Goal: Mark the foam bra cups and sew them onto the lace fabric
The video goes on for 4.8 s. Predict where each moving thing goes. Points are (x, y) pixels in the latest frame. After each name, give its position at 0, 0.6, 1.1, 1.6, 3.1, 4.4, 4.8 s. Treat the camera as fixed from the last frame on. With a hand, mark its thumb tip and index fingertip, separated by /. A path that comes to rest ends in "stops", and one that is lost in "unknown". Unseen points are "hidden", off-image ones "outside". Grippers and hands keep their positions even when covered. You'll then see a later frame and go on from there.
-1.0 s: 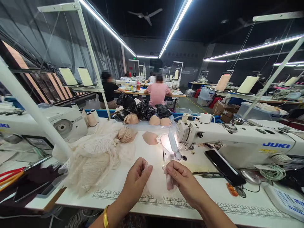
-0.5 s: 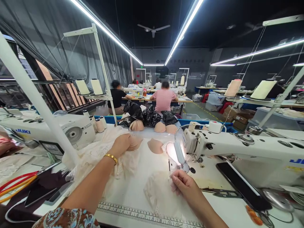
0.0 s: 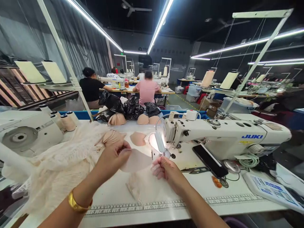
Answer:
cream lace fabric piece: (145, 185) (144, 178) (144, 165) (156, 160) (161, 165) stops
beige foam bra cup: (136, 161) (150, 168) (155, 165) (159, 162) (163, 161) stops
left hand: (128, 149)/(128, 149) (151, 171)/(146, 167) unknown
right hand: (161, 155)/(154, 164) (159, 167)/(156, 170) (165, 168)/(160, 172) (166, 167)/(160, 170) (170, 164)/(163, 165) (171, 161)/(164, 159) (171, 161)/(165, 162)

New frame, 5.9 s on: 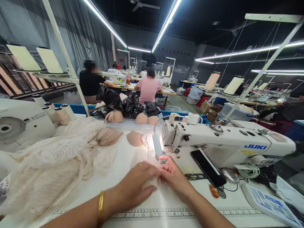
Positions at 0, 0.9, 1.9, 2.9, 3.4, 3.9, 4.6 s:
cream lace fabric piece: (150, 163) (149, 207) (154, 198) (154, 196) (160, 202) (159, 184) (160, 184)
beige foam bra cup: (155, 164) (150, 207) (157, 208) (157, 198) (165, 193) (161, 168) (161, 168)
left hand: (155, 187)/(158, 181) (142, 179)/(148, 184) (156, 194)/(163, 183) (152, 177)/(159, 176) (153, 220)/(159, 227) (149, 179)/(151, 185) (153, 179)/(152, 183)
right hand: (158, 166)/(158, 160) outside/(160, 196) (173, 182)/(170, 172) (164, 191)/(170, 170) (166, 183)/(164, 178) unknown

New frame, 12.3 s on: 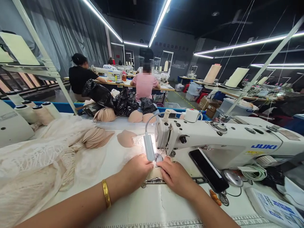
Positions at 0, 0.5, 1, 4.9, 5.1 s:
right hand: (163, 169)/(158, 171) (164, 170)/(157, 170) (163, 169)/(157, 169) (149, 211)/(151, 202) (154, 206)/(152, 206)

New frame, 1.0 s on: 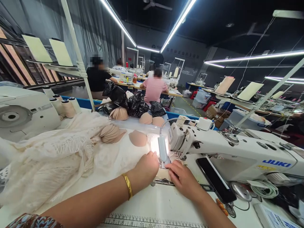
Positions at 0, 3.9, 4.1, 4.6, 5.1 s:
black thread snips: hidden (174, 215) (173, 216) (173, 197) (196, 199)
left hand: (151, 168)/(154, 170) (154, 188)/(152, 161) (159, 200)/(157, 164) (132, 178)/(139, 153) (133, 186)/(143, 182)
right hand: (171, 170)/(165, 170) (163, 202)/(162, 196) (166, 200)/(164, 200) (175, 191)/(172, 194) (165, 188)/(156, 177)

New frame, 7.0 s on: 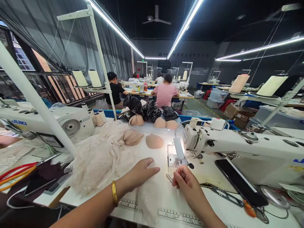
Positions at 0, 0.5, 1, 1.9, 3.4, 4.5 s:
cream lace fabric piece: (154, 190) (162, 189) (162, 189) (162, 195) (176, 172) (172, 173)
beige foam bra cup: hidden hidden (135, 136) (163, 176) (177, 165) (176, 168)
left hand: (162, 167)/(154, 170) (168, 164)/(158, 169) (134, 132)/(134, 130) (158, 166)/(159, 167) (172, 167)/(171, 170) (171, 166)/(170, 171)
right hand: (174, 169)/(173, 176) (171, 172)/(173, 178) (174, 170)/(174, 179) (176, 173)/(174, 169) (187, 169)/(179, 172) (187, 175)/(176, 175)

